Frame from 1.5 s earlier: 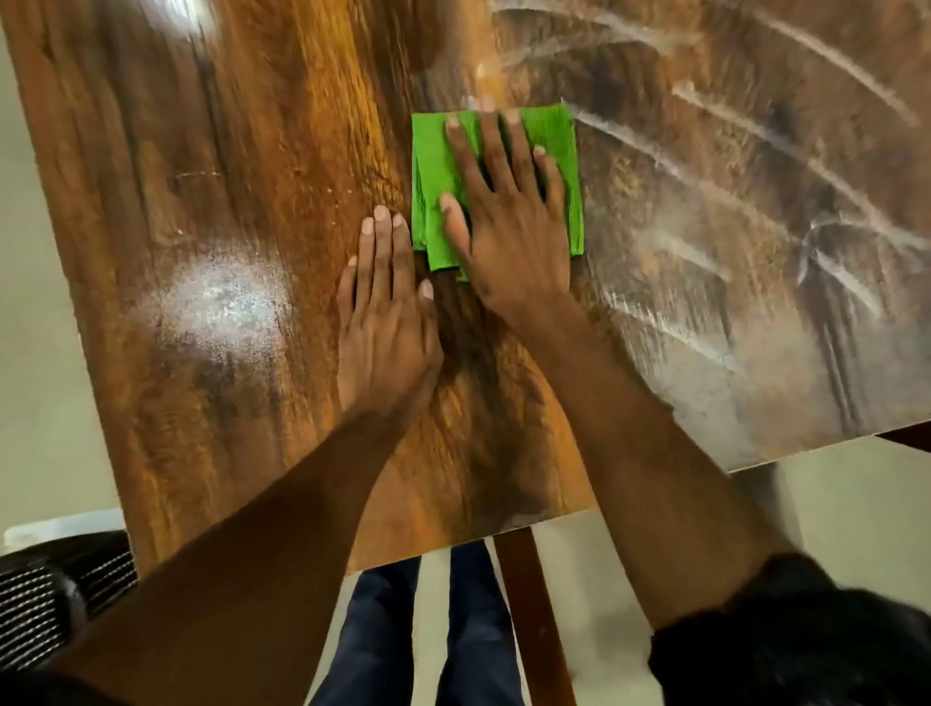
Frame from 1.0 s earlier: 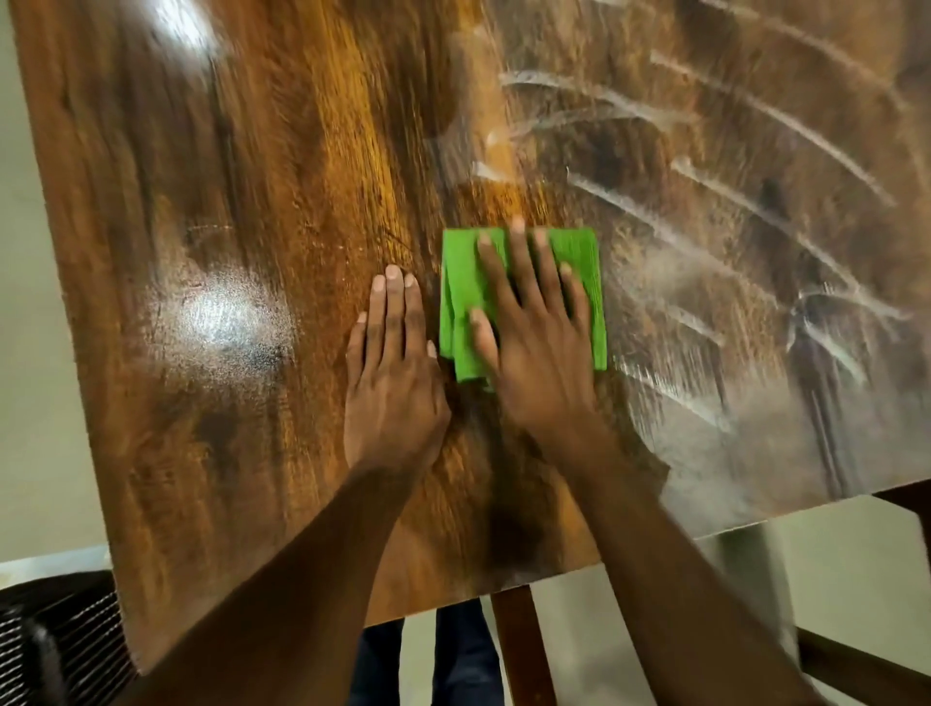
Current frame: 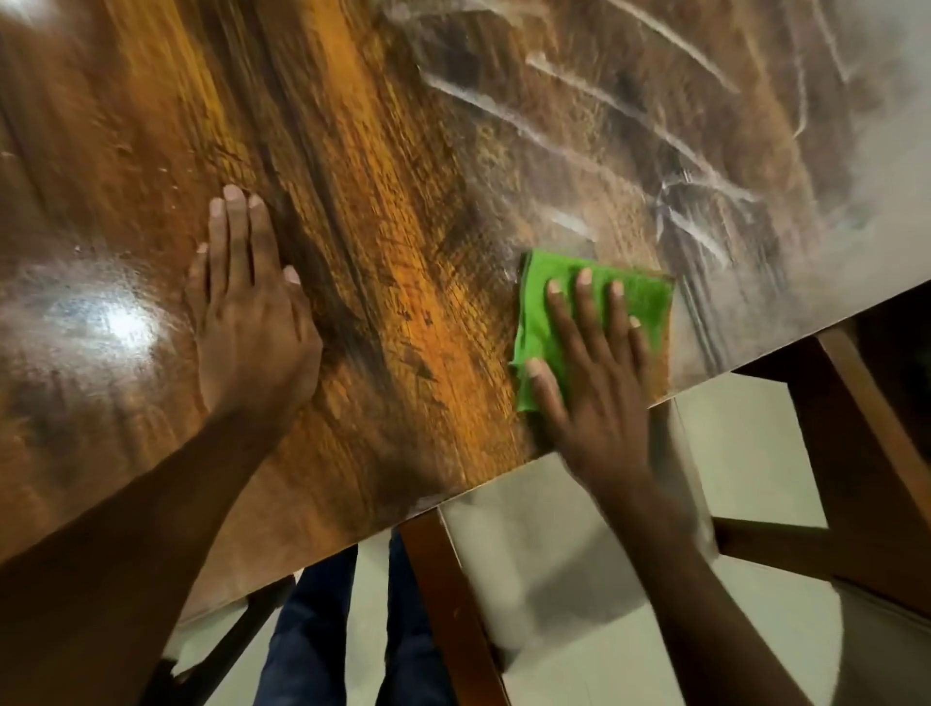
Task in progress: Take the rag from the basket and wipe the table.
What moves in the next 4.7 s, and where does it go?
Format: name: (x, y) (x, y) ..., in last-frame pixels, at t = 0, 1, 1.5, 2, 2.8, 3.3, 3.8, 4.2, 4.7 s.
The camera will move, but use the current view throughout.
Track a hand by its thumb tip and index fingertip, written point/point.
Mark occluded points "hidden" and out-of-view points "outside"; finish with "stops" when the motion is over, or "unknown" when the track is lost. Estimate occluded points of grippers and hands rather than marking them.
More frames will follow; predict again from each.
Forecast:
green cloth rag: (592, 332) (661, 316) (440, 250) (759, 280) (796, 185) (682, 201) (780, 137) (725, 271) (727, 280)
right hand: (535, 357)/(563, 289) (629, 327)/(655, 257) (391, 276)/(403, 200) (731, 277)/(758, 224) (777, 184)/(799, 136) (646, 202)/(663, 142) (762, 136)/(783, 85) (694, 285)/(709, 223) outside

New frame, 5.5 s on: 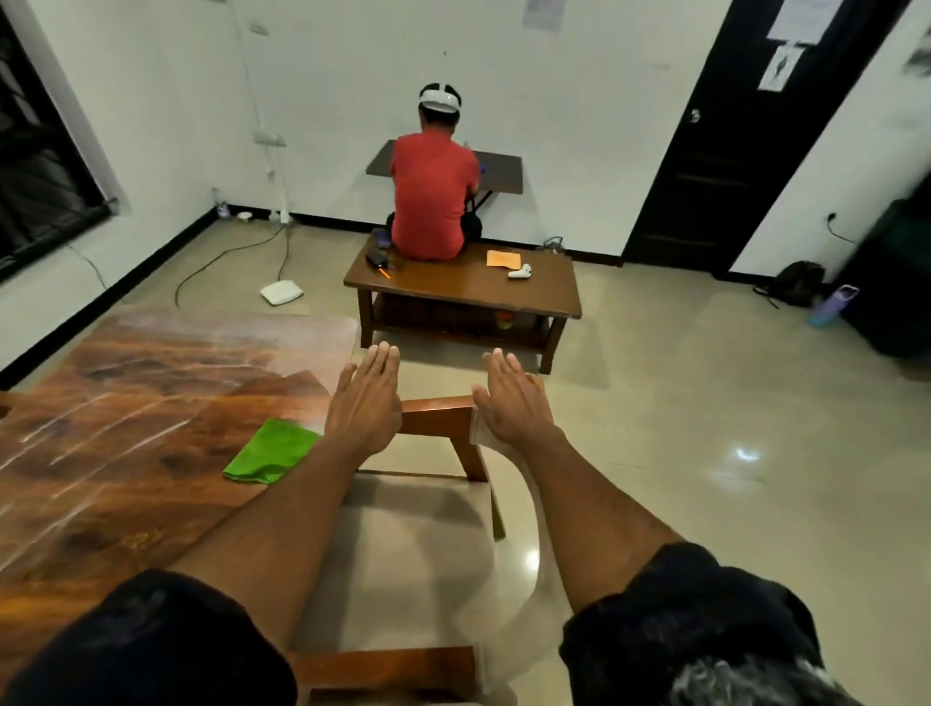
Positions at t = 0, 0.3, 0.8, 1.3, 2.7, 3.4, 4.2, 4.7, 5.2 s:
left hand: (393, 391)/(389, 343) (444, 419)/(445, 371) (580, 475)/(575, 420) (679, 484)/(665, 439) (637, 352)/(619, 330) (582, 331)/(559, 316) (496, 286)/(473, 275) (451, 268)/(427, 261) (419, 284)/(391, 277)
right hand: (476, 383)/(489, 351) (536, 427)/(545, 404) (672, 489)/(672, 459) (763, 517)/(761, 490) (712, 369)/(705, 358) (640, 328)/(627, 318) (534, 270)/(521, 262) (478, 247)/(463, 242) (443, 257)/(427, 255)

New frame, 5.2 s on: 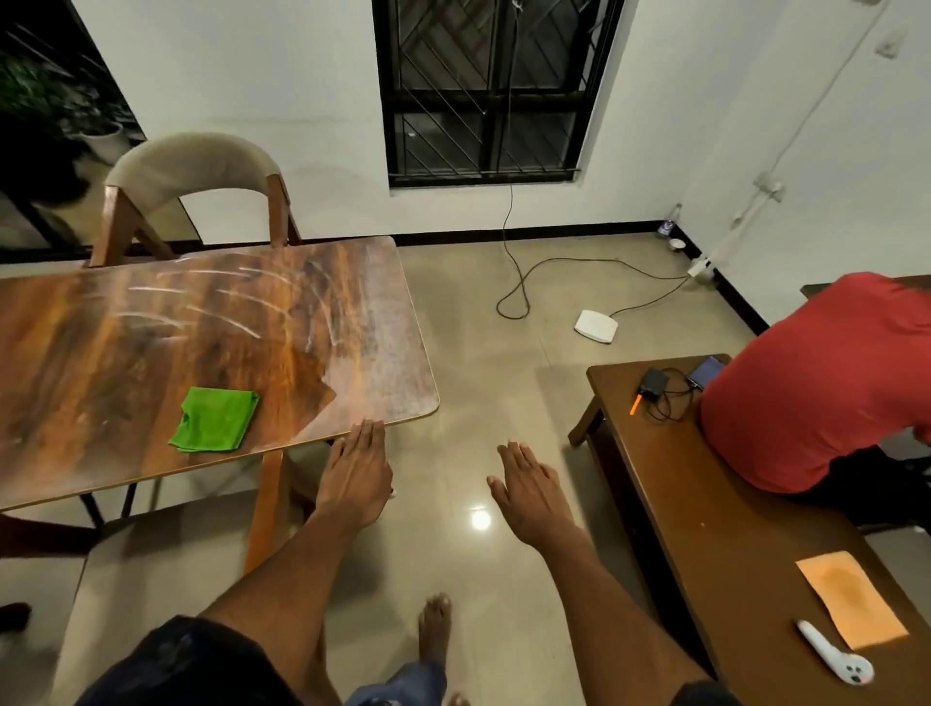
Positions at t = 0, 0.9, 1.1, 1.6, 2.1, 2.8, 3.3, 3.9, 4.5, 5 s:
green cloth rag: (215, 419) (215, 419) (215, 419) (215, 419) (215, 419) (227, 413) (322, 400) (316, 351) (335, 417) (355, 354)
left hand: (388, 458)/(375, 413) (343, 337)/(324, 313) (335, 321)/(312, 297) (261, 381)/(227, 369) (201, 404)/(176, 410) (198, 447)/(176, 439) (255, 407)/(235, 393) (273, 403)/(249, 391) (264, 401)/(247, 389) unknown
right hand: (495, 473)/(504, 444) (437, 325)/(438, 309) (421, 301)/(417, 287) (335, 321)/(326, 311) (253, 359)/(261, 362) (199, 430)/(195, 401) (304, 413)/(297, 391) (297, 354)/(299, 332) (320, 426)/(314, 398) (334, 356)/(345, 333)

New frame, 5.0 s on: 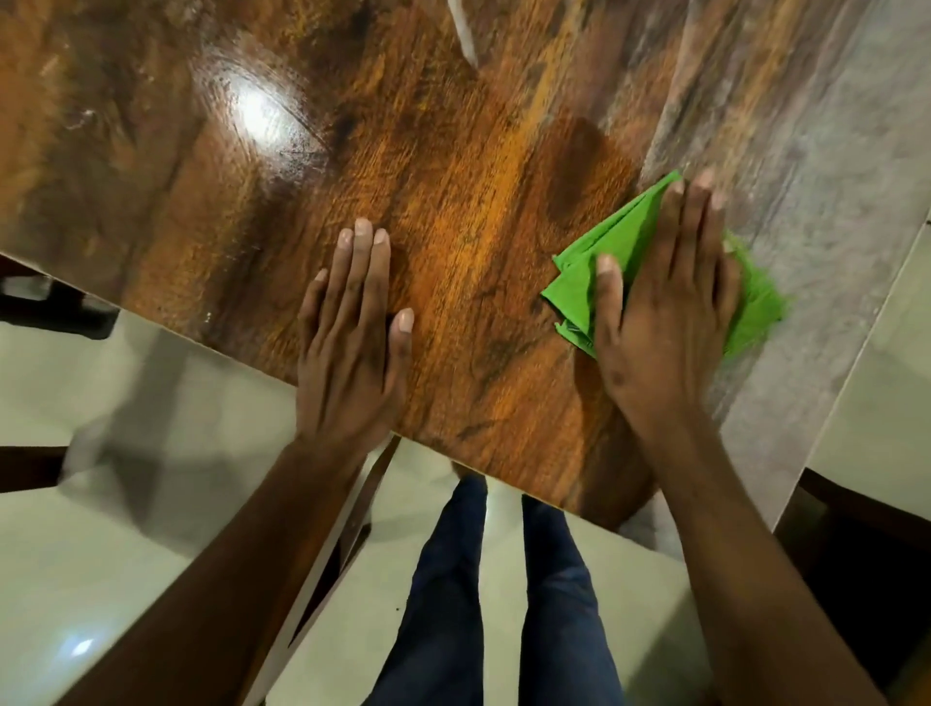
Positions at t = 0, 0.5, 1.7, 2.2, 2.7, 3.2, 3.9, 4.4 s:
green cloth rag: (663, 280) (604, 419) (750, 316) (715, 425) (784, 246) (679, 361) (753, 142) (660, 73)
right hand: (616, 266)/(691, 206) (565, 412)/(617, 342) (710, 277)/(781, 211) (674, 411)/(742, 349) (761, 216)/(844, 152) (634, 342)/(697, 268) (741, 105)/(804, 27) (621, 21)/outside

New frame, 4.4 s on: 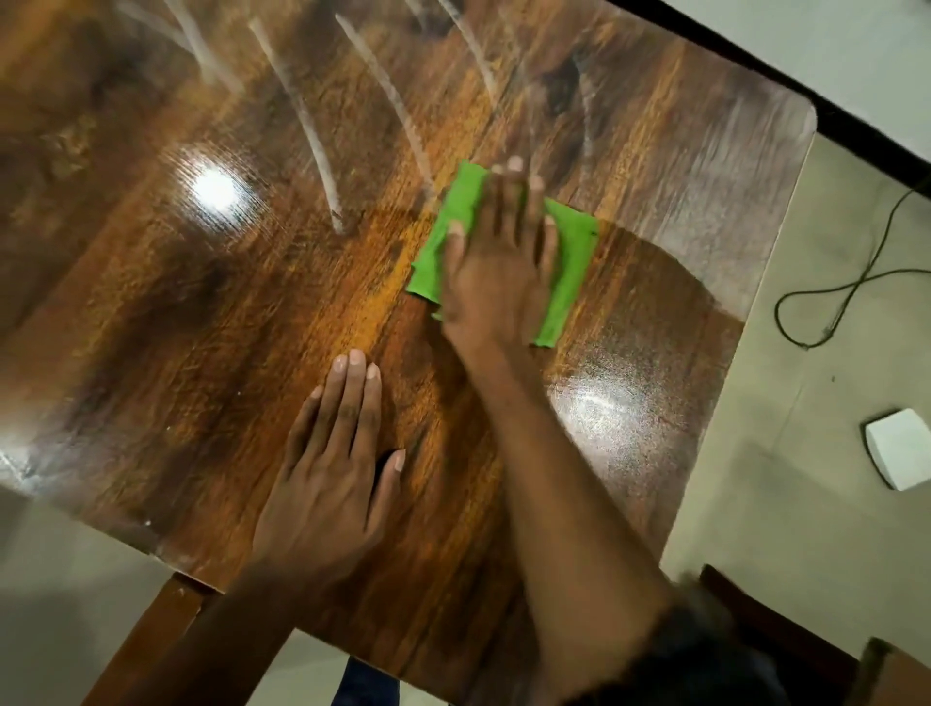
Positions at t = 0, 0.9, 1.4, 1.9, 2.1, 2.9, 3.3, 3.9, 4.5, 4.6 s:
green cloth rag: (503, 256) (683, 216) (504, 300) (747, 135) (736, 167) (639, 359) (653, 362) stops
left hand: (395, 448)/(368, 369) (398, 452)/(369, 375) (394, 452)/(369, 373) (377, 466)/(358, 385) (396, 452)/(366, 373) (466, 451)/(410, 369) (794, 423)/(625, 339) (869, 336)/(740, 268) (883, 117)/(750, 99) (884, 107)/(739, 106)
right hand: (461, 221)/(508, 171) (653, 171)/(699, 138) (468, 281)/(499, 214) (727, 104)/(761, 68) (713, 135)/(749, 99) (630, 354)/(658, 289) outside outside outside outside

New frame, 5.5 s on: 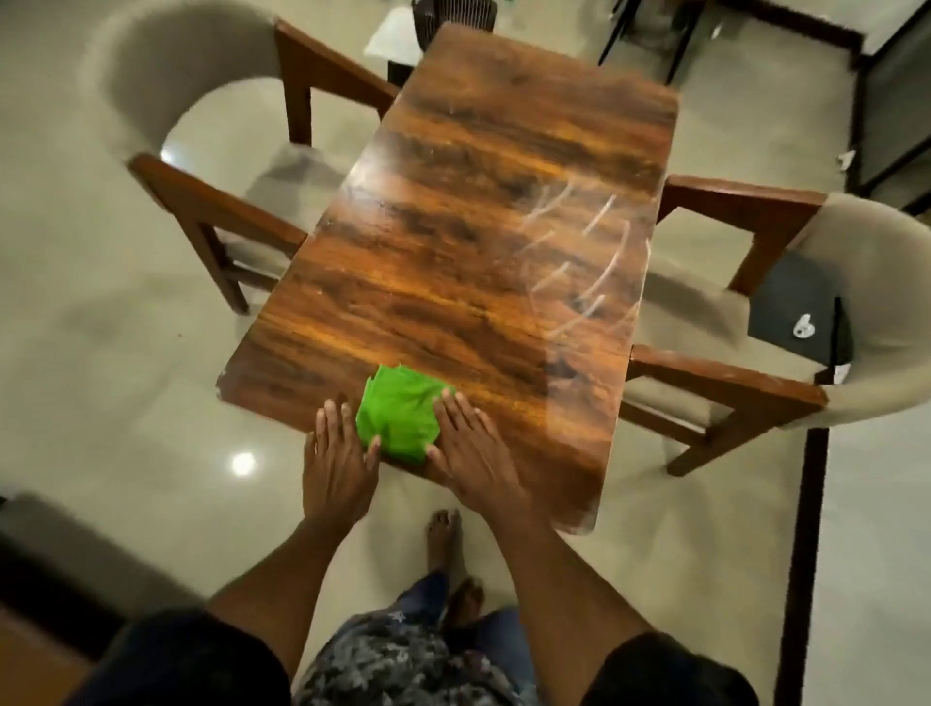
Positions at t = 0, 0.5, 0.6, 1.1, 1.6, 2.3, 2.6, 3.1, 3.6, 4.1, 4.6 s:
green cloth rag: (402, 413) (402, 413) (402, 413) (402, 413) (402, 413) (495, 460) (565, 476) (563, 406) (573, 388) (586, 297) (590, 349)
left hand: (374, 442)/(344, 421) (377, 443)/(338, 430) (383, 442)/(343, 437) (432, 436)/(381, 444) (471, 461)/(423, 479) (469, 498)/(431, 516) (495, 483)/(454, 498) (531, 450)/(495, 446) (534, 449)/(499, 443) (533, 448)/(498, 442) (546, 350)/(512, 343)
right hand: (428, 441)/(438, 399) (391, 424)/(383, 384) (403, 427)/(391, 387) (449, 411)/(418, 378) (463, 416)/(426, 388) (513, 502)/(479, 477) (584, 496)/(548, 473) (556, 425)/(531, 395) (567, 408)/(543, 378) (584, 309)/(564, 283) (591, 365)/(563, 341)

